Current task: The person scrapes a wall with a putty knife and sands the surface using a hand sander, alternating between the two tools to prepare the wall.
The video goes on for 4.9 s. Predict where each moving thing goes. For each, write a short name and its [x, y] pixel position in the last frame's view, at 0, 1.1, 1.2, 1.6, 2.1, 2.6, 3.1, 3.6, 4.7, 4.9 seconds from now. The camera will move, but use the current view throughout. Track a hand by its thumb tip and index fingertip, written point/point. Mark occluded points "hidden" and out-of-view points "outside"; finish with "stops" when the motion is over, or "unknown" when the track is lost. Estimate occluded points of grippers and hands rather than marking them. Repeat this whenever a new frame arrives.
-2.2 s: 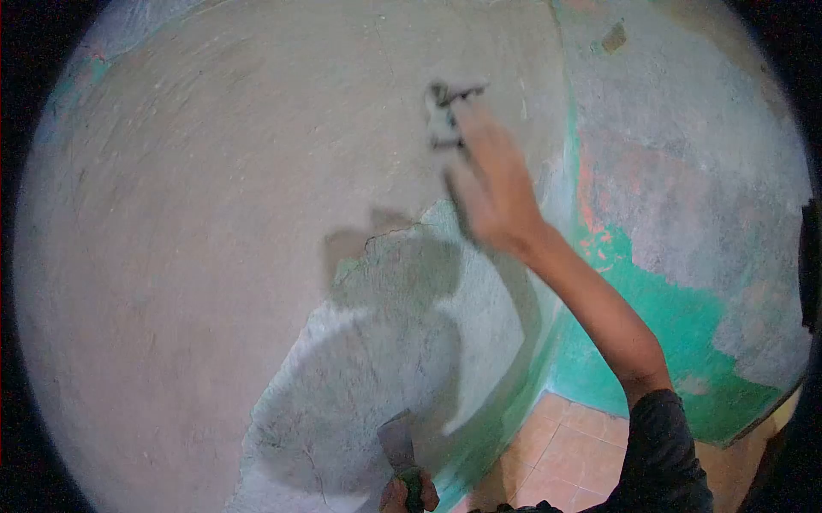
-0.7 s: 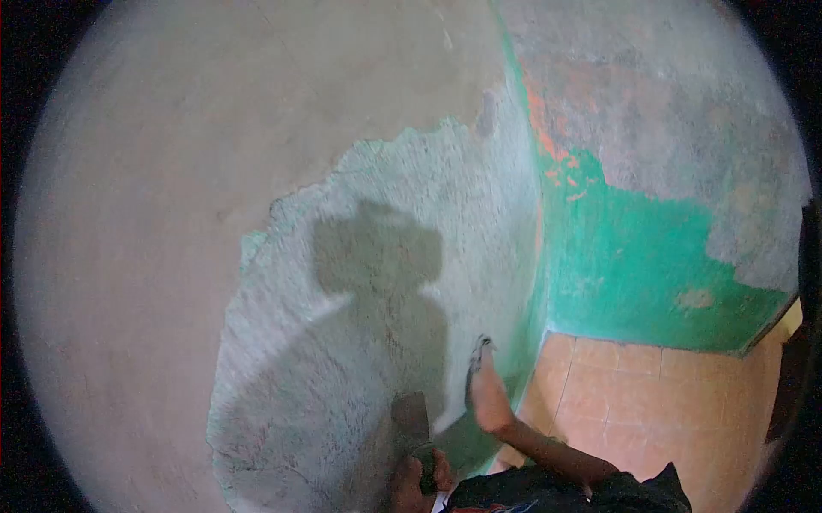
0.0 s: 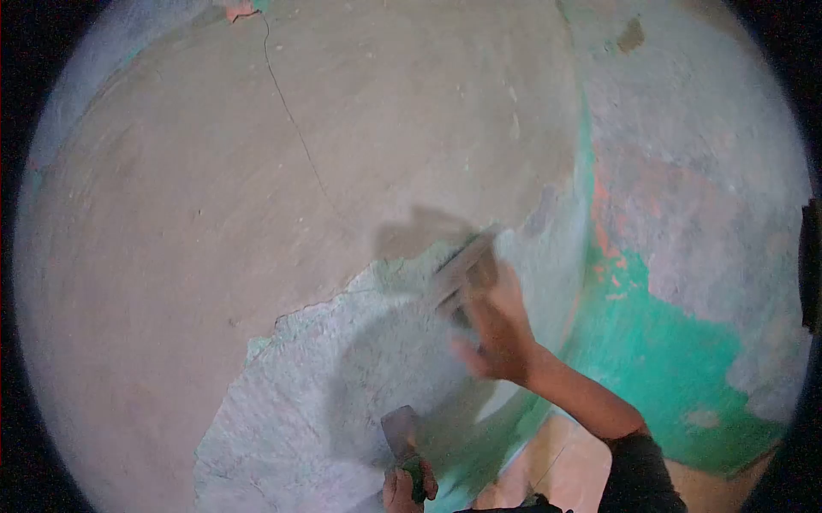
green-handled putty knife: [407, 455] [483, 398] [487, 391] [493, 378] [493, 379] [501, 379] [515, 366] [541, 315] [568, 273] [573, 264]
hand sander: [467, 274] [511, 58] [501, 108] [548, 136] [549, 269] [523, 366] [550, 333] [575, 183] [562, 105] [564, 103]
left hand: [400, 463]/[424, 467] [483, 409]/[500, 407] [486, 400]/[504, 399] [490, 385]/[497, 390] [487, 383]/[499, 390] [494, 382]/[511, 390] [507, 372]/[524, 380] [538, 320]/[551, 326] [564, 276]/[577, 284] [568, 268]/[581, 277]
right hand: [448, 336]/[453, 272] [498, 97]/[503, 52] [510, 165]/[498, 122] [532, 181]/[531, 150] [540, 290]/[547, 263] [517, 384]/[527, 359] [543, 342]/[553, 326] [566, 215]/[568, 189] [568, 131]/[565, 104] [579, 119]/[572, 100]

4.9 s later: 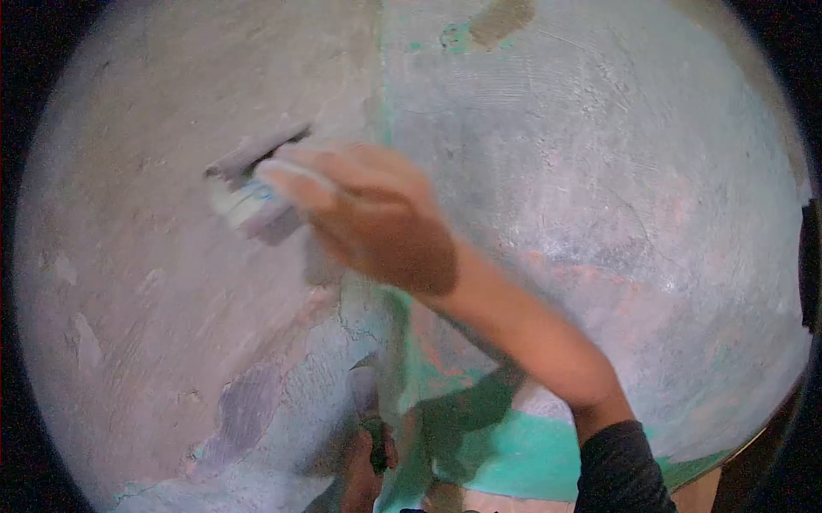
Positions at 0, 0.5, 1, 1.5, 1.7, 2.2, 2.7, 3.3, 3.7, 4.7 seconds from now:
green-handled putty knife: [372, 418] [412, 394] [477, 381] [492, 374] [501, 375] [542, 359] [562, 380] [559, 393] [546, 372] [539, 367]
hand sander: [263, 186] [549, 103] [507, 174] [596, 233] [643, 236] [639, 350] [625, 405] [626, 423] [621, 396] [668, 315]
left hand: [359, 429]/[387, 431] [398, 403]/[428, 409] [465, 391]/[491, 398] [480, 380]/[509, 388] [488, 381]/[516, 390] [528, 363]/[545, 382] [547, 377]/[554, 407] [543, 386]/[549, 419] [529, 367]/[535, 400] [528, 362]/[534, 395]
right hand: [313, 214]/[284, 171] [545, 180]/[539, 116] [532, 240]/[514, 180] [591, 290]/[586, 243] [618, 295]/[623, 253] [619, 368]/[638, 346] [607, 413]/[638, 407] [610, 428]/[638, 414] [593, 402]/[631, 392] [628, 344]/[669, 310]

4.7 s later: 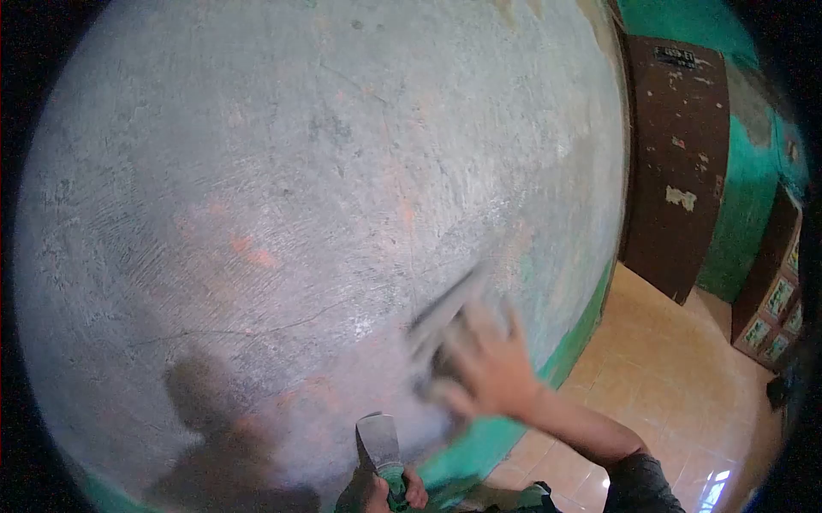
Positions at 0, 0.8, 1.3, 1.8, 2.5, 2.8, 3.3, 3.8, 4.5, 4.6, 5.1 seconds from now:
green-handled putty knife: [388, 464] [404, 456] [431, 439] [449, 425] [416, 438] [419, 435] [422, 433] [433, 427] [478, 398] [486, 392] [489, 394]
hand sander: [450, 326] [348, 76] outside [483, 292] [482, 375] [476, 410] [502, 384] [523, 356] [542, 237] [517, 266] [525, 79]
left hand: [375, 471]/[411, 482] [403, 473]/[430, 447] [425, 454]/[451, 434] [444, 444]/[466, 439] [393, 440]/[428, 457] [401, 447]/[428, 459] [410, 446]/[428, 457] [421, 437]/[442, 446] [471, 408]/[503, 393] [477, 402]/[514, 384] [478, 406]/[518, 389]
right hand: [435, 388]/[446, 322] [391, 195]/[340, 83] outside [499, 319]/[486, 269] [463, 405]/[482, 370] [460, 422]/[484, 393] [495, 398]/[513, 376] [512, 370]/[531, 349] [533, 271]/[535, 230] [530, 308]/[519, 261] [520, 133]/[522, 75]

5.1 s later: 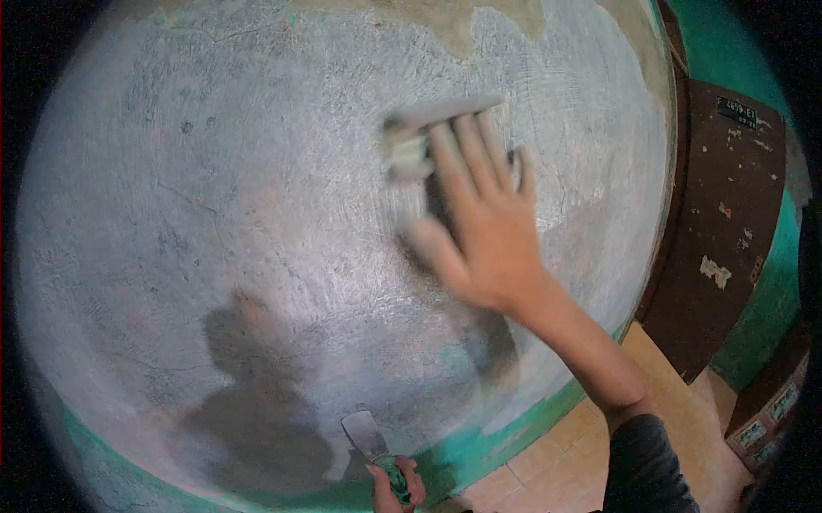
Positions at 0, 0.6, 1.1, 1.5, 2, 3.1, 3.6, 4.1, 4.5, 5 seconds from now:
green-handled putty knife: [380, 458] [401, 443] [423, 428] [429, 424] [435, 420] [464, 405] [522, 372] [546, 355] [576, 346] [519, 371]
hand sander: [439, 139] [494, 230] [520, 352] [522, 373] [478, 414] [543, 317] [595, 297] [567, 351] [603, 335] [546, 362]
left hand: [366, 464]/[411, 465] [386, 449]/[430, 449] [406, 431]/[448, 440] [412, 426]/[445, 434] [423, 424]/[453, 431] [451, 414]/[481, 413] [516, 381]/[539, 379] [537, 352]/[559, 363] [576, 342]/[584, 362] [511, 371]/[533, 384]
right hand: [411, 223]/[443, 129] [470, 293]/[495, 223] [502, 373]/[532, 345] [507, 388]/[529, 370] [465, 430]/[491, 408] [525, 345]/[540, 315] [567, 343]/[573, 318] [564, 361]/[576, 335] [581, 352]/[593, 338] [536, 379]/[552, 357]

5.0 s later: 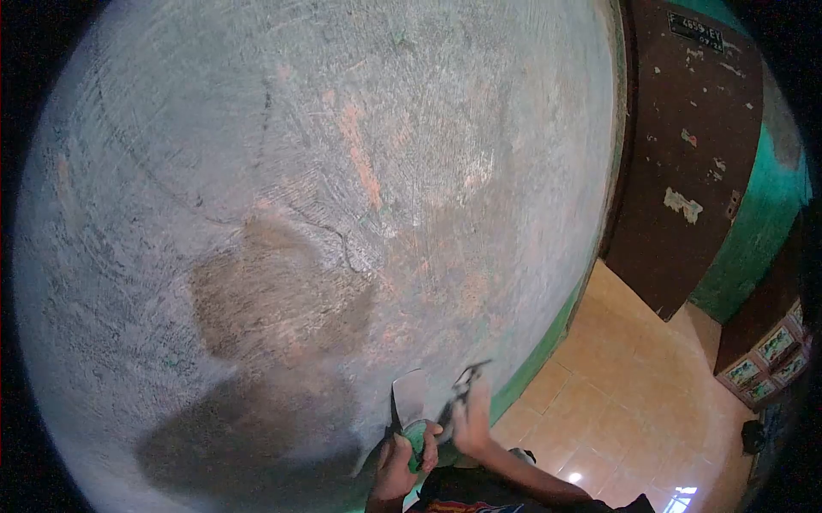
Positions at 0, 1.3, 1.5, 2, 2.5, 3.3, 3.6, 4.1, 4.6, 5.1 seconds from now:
green-handled putty knife: [414, 425] [490, 343] [513, 324] [524, 306] [534, 294] [545, 244] [556, 243] [555, 252] [538, 265] [499, 314]
hand sander: [467, 381] [570, 113] [556, 193] [576, 230] [563, 266] [587, 98] [576, 75] [581, 47] [567, 75] [556, 125]
left hand: [396, 434]/[438, 430] [485, 358]/[500, 342] [515, 328]/[521, 324] [522, 311]/[534, 313] [537, 296]/[539, 303] [548, 252]/[556, 245] [561, 251]/[561, 238] [561, 260]/[561, 249] [537, 274]/[548, 265] [495, 325]/[511, 318]
right hand: [458, 403]/[476, 373] [556, 160]/[558, 125] [562, 220]/[555, 183] [566, 249]/[573, 233] [564, 280]/[571, 258] [593, 132]/[590, 89] [588, 114]/[580, 71] [583, 84]/[580, 45] [567, 124]/[567, 69] [544, 166]/[557, 115]

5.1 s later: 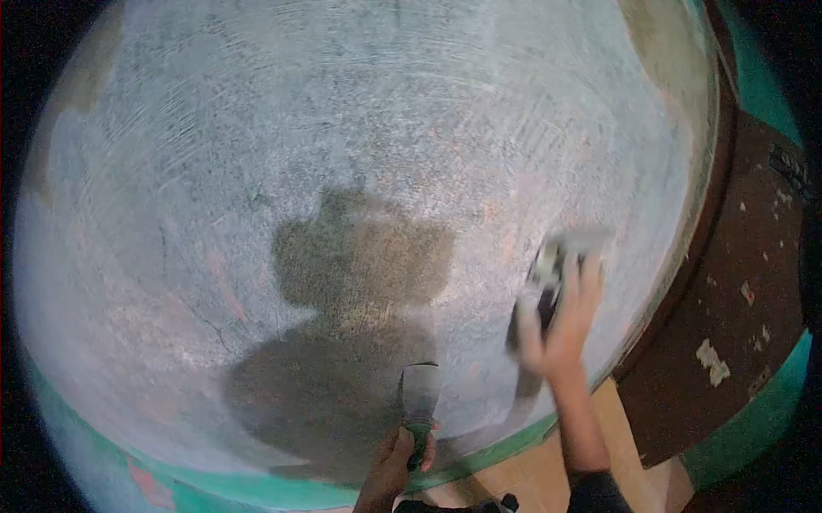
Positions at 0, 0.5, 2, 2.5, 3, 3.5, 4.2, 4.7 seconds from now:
green-handled putty knife: [417, 418] [403, 426] [393, 445] [381, 450] [320, 448] [275, 440] [275, 441] [306, 450]
hand sander: [563, 263] [526, 263] [502, 326] [528, 287] [462, 336] [339, 330] [401, 432] [388, 454]
left hand: [402, 426]/[431, 427] [385, 432]/[419, 432] [371, 450]/[394, 444] [366, 456]/[394, 460] [309, 457]/[338, 457] [256, 444]/[287, 446] [257, 439]/[280, 458] [288, 446]/[311, 468]
right hand: [525, 305]/[568, 251] [498, 302]/[543, 238] [472, 357]/[508, 315] [500, 319]/[547, 267] [444, 377]/[458, 320] [317, 377]/[335, 319] [359, 444]/[393, 429] [375, 455]/[402, 449]

